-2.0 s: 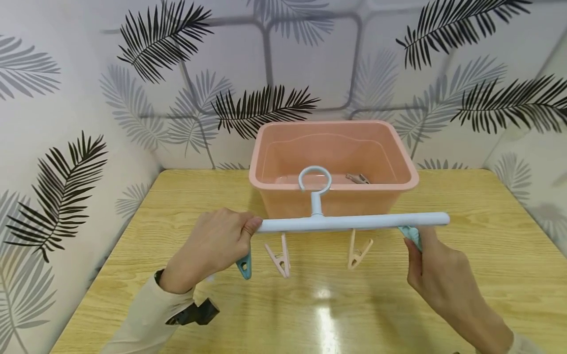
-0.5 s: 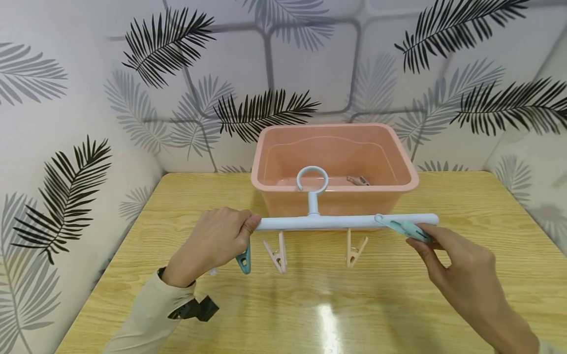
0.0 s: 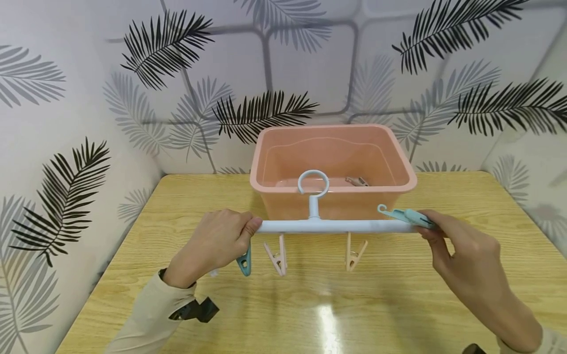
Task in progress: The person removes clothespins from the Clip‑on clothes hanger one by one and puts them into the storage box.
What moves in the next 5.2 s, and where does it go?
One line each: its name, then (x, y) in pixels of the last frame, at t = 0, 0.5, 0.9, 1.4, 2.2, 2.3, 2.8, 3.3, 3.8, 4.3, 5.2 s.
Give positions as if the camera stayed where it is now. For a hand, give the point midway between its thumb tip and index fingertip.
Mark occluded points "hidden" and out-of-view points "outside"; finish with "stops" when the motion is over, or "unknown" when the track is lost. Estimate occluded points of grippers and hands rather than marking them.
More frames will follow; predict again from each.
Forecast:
light turquoise clothespin: (409, 216) (409, 204) (407, 197) (406, 186) (397, 171) (396, 170) (397, 169) (390, 165) (384, 162) (375, 178) hidden
right hand: (412, 219) (412, 206) (407, 201) (407, 190) (398, 179) (397, 178) (397, 178) (391, 174) (385, 173) (378, 172) (398, 172)

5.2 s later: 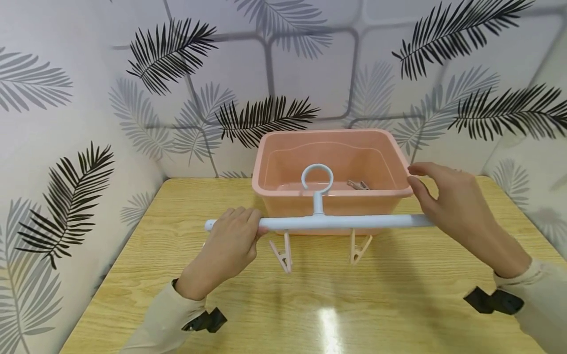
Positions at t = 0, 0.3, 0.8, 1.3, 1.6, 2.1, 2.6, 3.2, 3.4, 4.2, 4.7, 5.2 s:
light blue clothes hanger: (319, 221) (320, 219) (323, 214) (327, 214) (329, 214) (329, 214) (333, 217) (336, 217) (338, 217) (339, 220) (336, 217) (335, 217)
cream yellow clothespin: (357, 250) (358, 247) (360, 243) (364, 243) (366, 244) (376, 245) (390, 243) (396, 234) (395, 232) (393, 240) (393, 242) (390, 245)
pale pink clothespin: (284, 256) (286, 253) (288, 248) (290, 248) (292, 249) (292, 249) (298, 253) (306, 256) (309, 256) (307, 256) (305, 252) (302, 252)
left hand: (266, 223) (266, 221) (269, 216) (272, 214) (274, 215) (273, 216) (276, 219) (281, 229) (281, 231) (282, 227) (280, 225) (279, 224)
right hand: (399, 175) (401, 195) (381, 244) (360, 238) (357, 239) (362, 241) (373, 242) (383, 236) (386, 237) (384, 248) stops

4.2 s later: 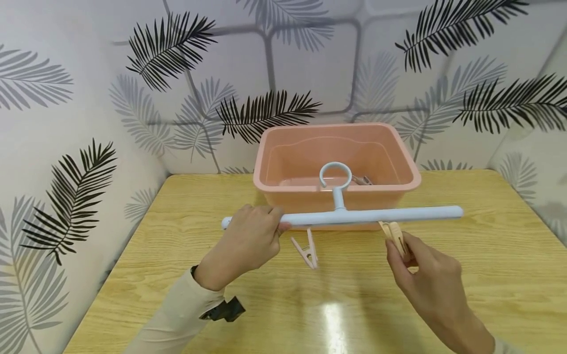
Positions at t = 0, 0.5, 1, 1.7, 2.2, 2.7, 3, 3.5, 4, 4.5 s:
light blue clothes hanger: (340, 216) (338, 213) (336, 213) (336, 211) (331, 211) (327, 215) (327, 219) (325, 222) (327, 223) (329, 224)
cream yellow clothespin: (395, 236) (395, 239) (392, 242) (390, 240) (384, 241) (388, 229) (395, 210) (396, 194) (395, 180) (384, 168)
pale pink clothespin: (308, 252) (306, 249) (303, 248) (302, 245) (298, 245) (294, 249) (293, 252) (291, 253) stops
right hand: (386, 244) (387, 245) (383, 246) (383, 244) (380, 240) (388, 225) (397, 208) (393, 195) (393, 183) (384, 174)

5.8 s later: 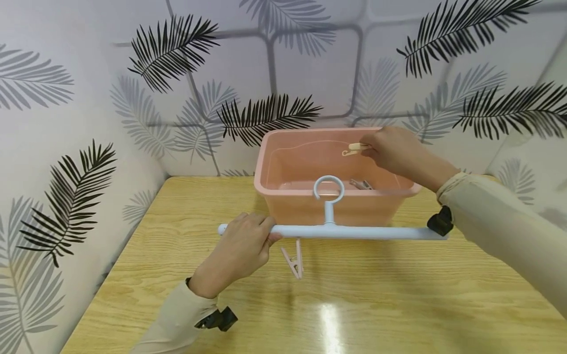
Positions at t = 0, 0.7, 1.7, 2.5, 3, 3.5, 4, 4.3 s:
light blue clothes hanger: (330, 231) (331, 229) (334, 226) (337, 218) (341, 217) (342, 220) (351, 219) (355, 211)
pale pink clothespin: (295, 262) (295, 261) (299, 257) (300, 252) (304, 253) (303, 256) (310, 254) (313, 245)
left hand: (278, 231) (277, 231) (280, 226) (280, 221) (283, 219) (283, 220) (291, 219) (310, 267)
right hand: (358, 156) (355, 162) (373, 191) (370, 207) (375, 219) (380, 221) (388, 223) (393, 219)

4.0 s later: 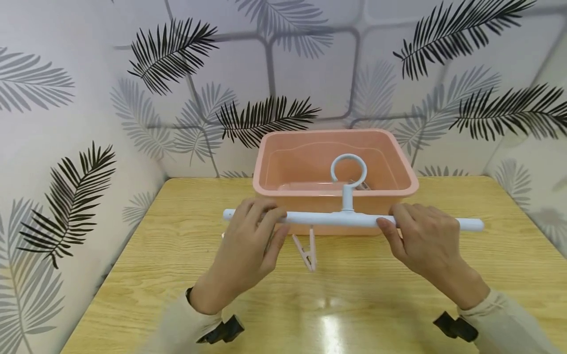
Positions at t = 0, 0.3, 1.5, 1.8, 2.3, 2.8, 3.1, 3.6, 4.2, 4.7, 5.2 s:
pale pink clothespin: (308, 254) (311, 245) (288, 240) (294, 236) (293, 241) stops
left hand: (289, 219) (308, 266) (301, 239) (297, 236) (298, 239) (296, 242) (295, 245) (295, 248) (294, 251) (295, 253) (294, 248)

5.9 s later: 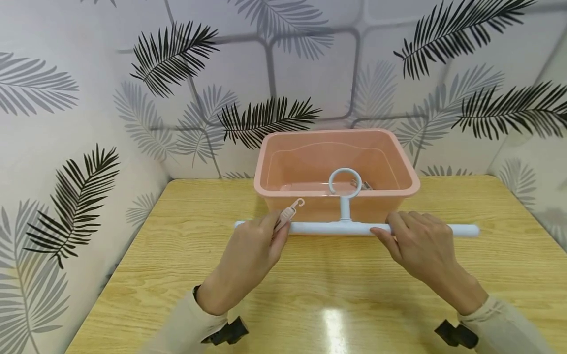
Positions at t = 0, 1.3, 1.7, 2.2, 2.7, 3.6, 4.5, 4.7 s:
light blue clothes hanger: (346, 227) (346, 235) (347, 239) (347, 243) (349, 246) (347, 245) (342, 240) (343, 241)
pale pink clothespin: (286, 215) (281, 156) (283, 149) (283, 151) (287, 154) hidden hidden hidden
left hand: (287, 225) (279, 168) (281, 159) (284, 159) (287, 162) (294, 186) (273, 241) (271, 251)
right hand: (380, 229) (381, 237) (382, 240) (382, 243) (386, 246) (383, 245) (378, 241) (378, 242)

